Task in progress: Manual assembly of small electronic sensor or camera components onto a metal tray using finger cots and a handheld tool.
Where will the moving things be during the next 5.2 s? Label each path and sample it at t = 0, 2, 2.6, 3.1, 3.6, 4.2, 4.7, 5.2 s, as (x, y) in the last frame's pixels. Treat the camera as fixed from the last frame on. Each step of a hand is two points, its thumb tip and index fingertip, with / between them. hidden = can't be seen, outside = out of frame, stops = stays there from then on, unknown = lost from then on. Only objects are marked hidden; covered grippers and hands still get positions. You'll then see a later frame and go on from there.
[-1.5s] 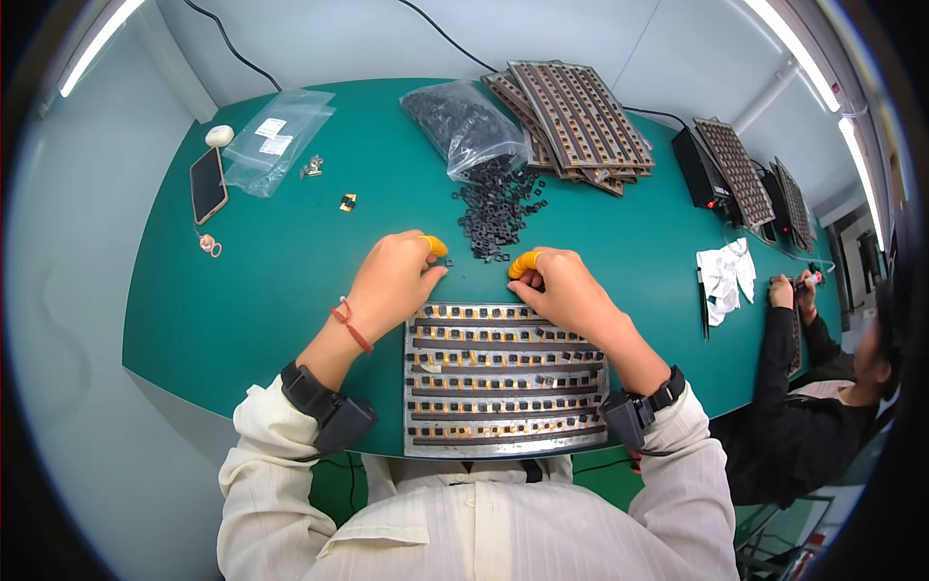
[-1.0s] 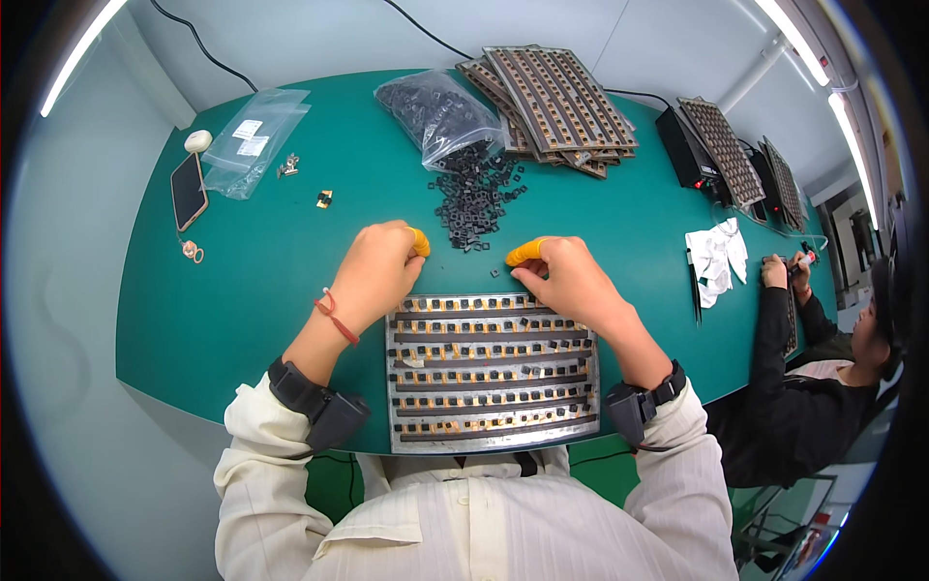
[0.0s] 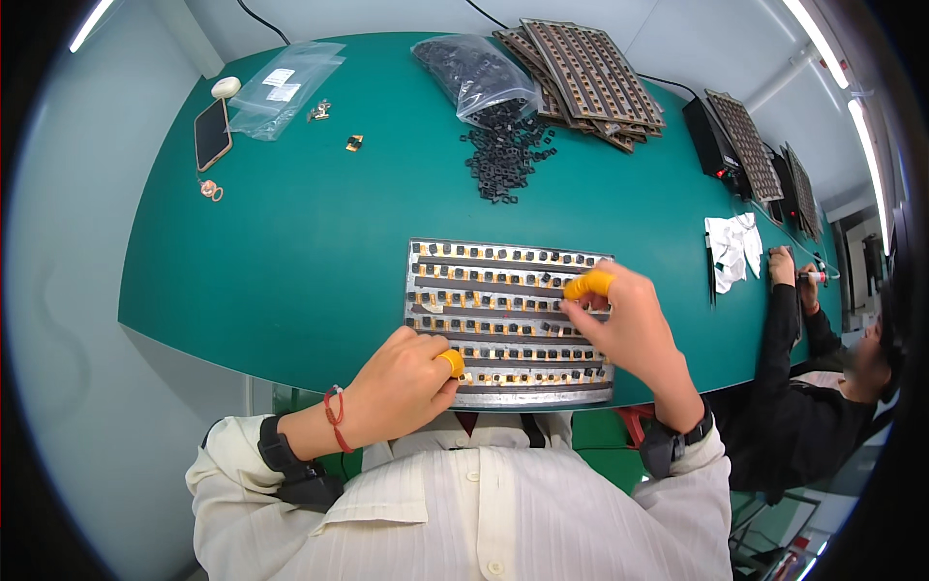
left hand: (453, 386)/(450, 378) (452, 206)/(452, 189) (469, 213)/(457, 212) (465, 380)/(460, 370) (466, 385)/(453, 379) (455, 388)/(445, 375) (454, 384)/(455, 375) (463, 386)/(445, 376)
right hand: (568, 306)/(574, 297) (518, 221)/(528, 213) (523, 227)/(527, 220) (534, 223)/(536, 212) (571, 348)/(575, 338) (555, 385)/(560, 375) (544, 406)/(569, 406) (546, 400)/(576, 404)

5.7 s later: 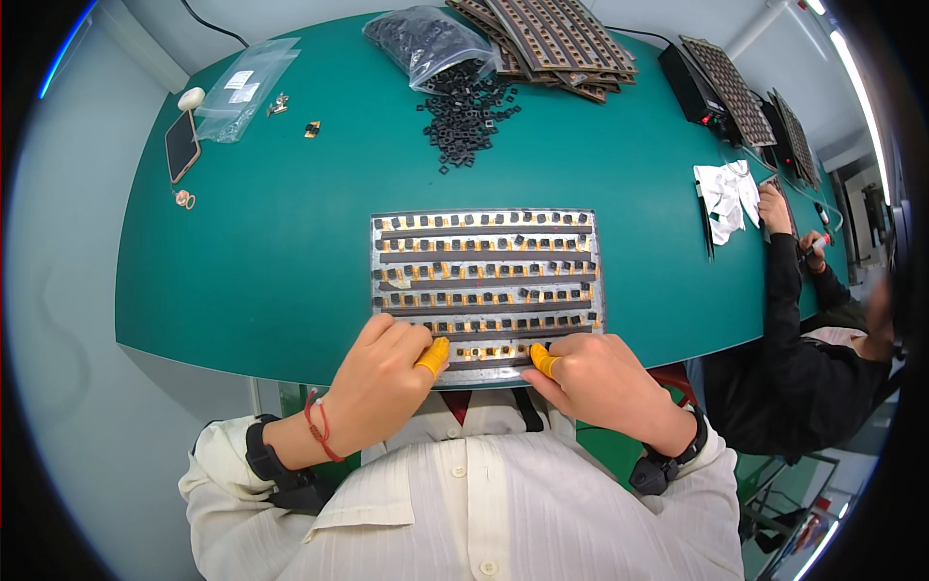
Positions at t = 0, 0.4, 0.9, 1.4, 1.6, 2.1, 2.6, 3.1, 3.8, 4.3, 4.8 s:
left hand: (438, 368)/(434, 357) (436, 383)/(426, 369) (436, 249)/(428, 235) (447, 193)/(435, 187) (422, 174)/(418, 166) (443, 187)/(430, 185) (456, 295)/(448, 288) (464, 365)/(456, 358) (473, 380)/(440, 371) (436, 186)/(426, 176) (365, 170)/(361, 160)
right hand: (531, 376)/(564, 378) (530, 377)/(562, 381) (547, 333)/(576, 328) (482, 180)/(495, 165) (470, 177)/(483, 168) (498, 161)/(503, 155) (476, 178)/(483, 168) (533, 324)/(543, 314) (519, 380)/(547, 378) (513, 285)/(538, 281) (462, 171)/(463, 160)

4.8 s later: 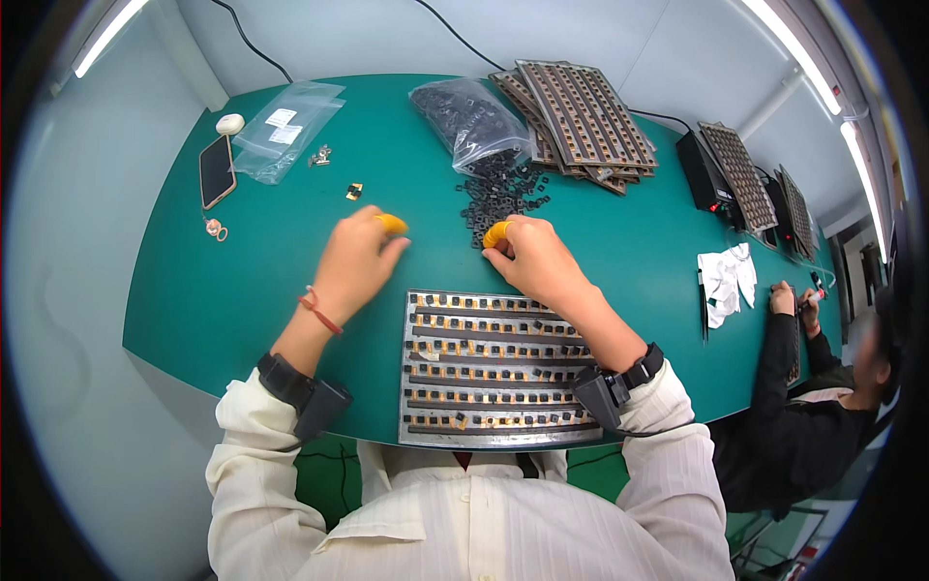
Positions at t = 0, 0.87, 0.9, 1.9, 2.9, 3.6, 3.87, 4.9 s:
left hand: (400, 240)/(398, 229) (460, 253)/(461, 235) (464, 253)/(464, 236) (456, 263)/(446, 253) (488, 449)/(472, 435) (470, 256)/(457, 254) (438, 244)/(429, 237) (501, 426)/(493, 417)
right hand: (490, 253)/(491, 241) (512, 257)/(514, 248) (514, 256)/(516, 247) (505, 266)/(508, 259) (513, 436)/(531, 436) (539, 383)/(550, 378) (547, 361)/(563, 361) (615, 367)/(619, 354)

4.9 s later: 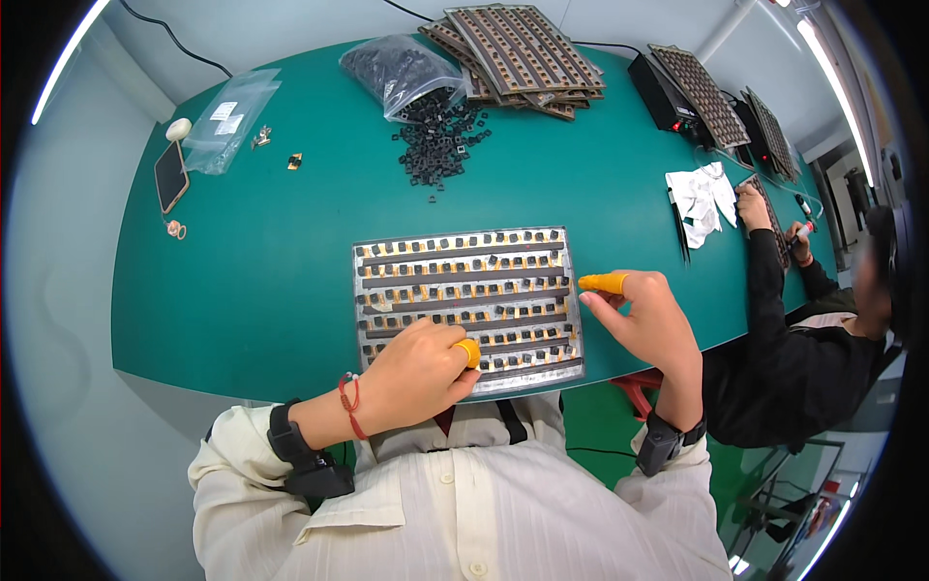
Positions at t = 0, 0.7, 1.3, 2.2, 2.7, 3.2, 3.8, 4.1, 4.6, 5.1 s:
left hand: (474, 375)/(464, 366) (462, 394)/(462, 359) (304, 325)/(339, 321) (357, 349)/(397, 313) (332, 339)/(402, 294) (326, 336)/(398, 294) (318, 327)/(392, 286) (317, 334)/(390, 292) stops
right hand: (587, 296)/(591, 283) (589, 313)/(596, 301) (590, 339)/(594, 296) (612, 324)/(609, 292) (600, 292)/(603, 265) (568, 260)/(565, 232) (575, 253)/(559, 232) (567, 255)/(548, 231) (562, 256)/(543, 234) (562, 256)/(541, 217)

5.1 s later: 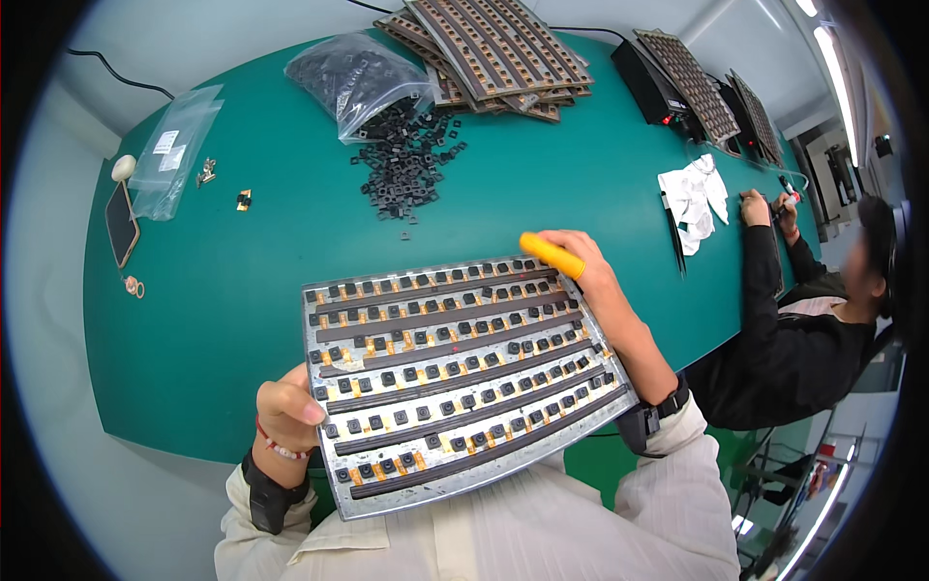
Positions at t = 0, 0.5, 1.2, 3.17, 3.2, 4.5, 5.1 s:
left hand: (304, 413)/(374, 348) (308, 405)/(379, 350) (322, 413)/(390, 354) (351, 415)/(410, 366) (351, 415)/(411, 365) (348, 418)/(414, 375) (345, 417)/(415, 376)
right hand: (554, 283)/(528, 241) (552, 282)/(536, 236) (603, 252)/(576, 240) (489, 266)/(464, 264) (489, 265)/(464, 263) (474, 280)/(468, 283) (481, 267)/(468, 268)

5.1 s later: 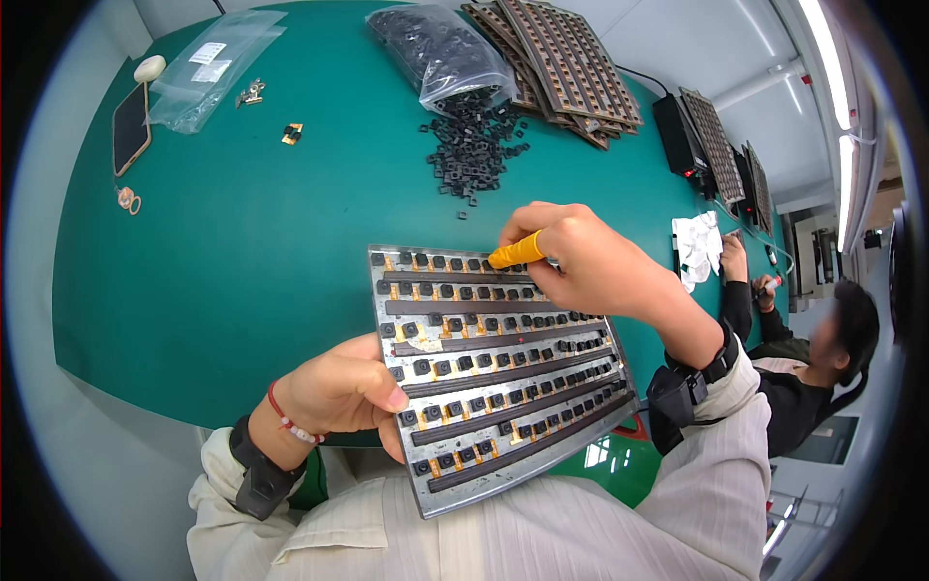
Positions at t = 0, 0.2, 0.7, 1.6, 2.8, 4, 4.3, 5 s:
left hand: (387, 389)/(454, 355) (387, 387)/(454, 353) (393, 391)/(458, 356) (399, 402)/(464, 374) (389, 397)/(459, 369) (406, 408)/(467, 379) (396, 402)/(462, 374) (381, 391)/(451, 367)
right hand: (535, 260)/(519, 259) (527, 267)/(510, 262) (527, 268)/(512, 269) (527, 280)/(528, 277) (535, 272)/(511, 266) (531, 267)/(513, 268) (544, 262)/(526, 260) (558, 261)/(538, 258)

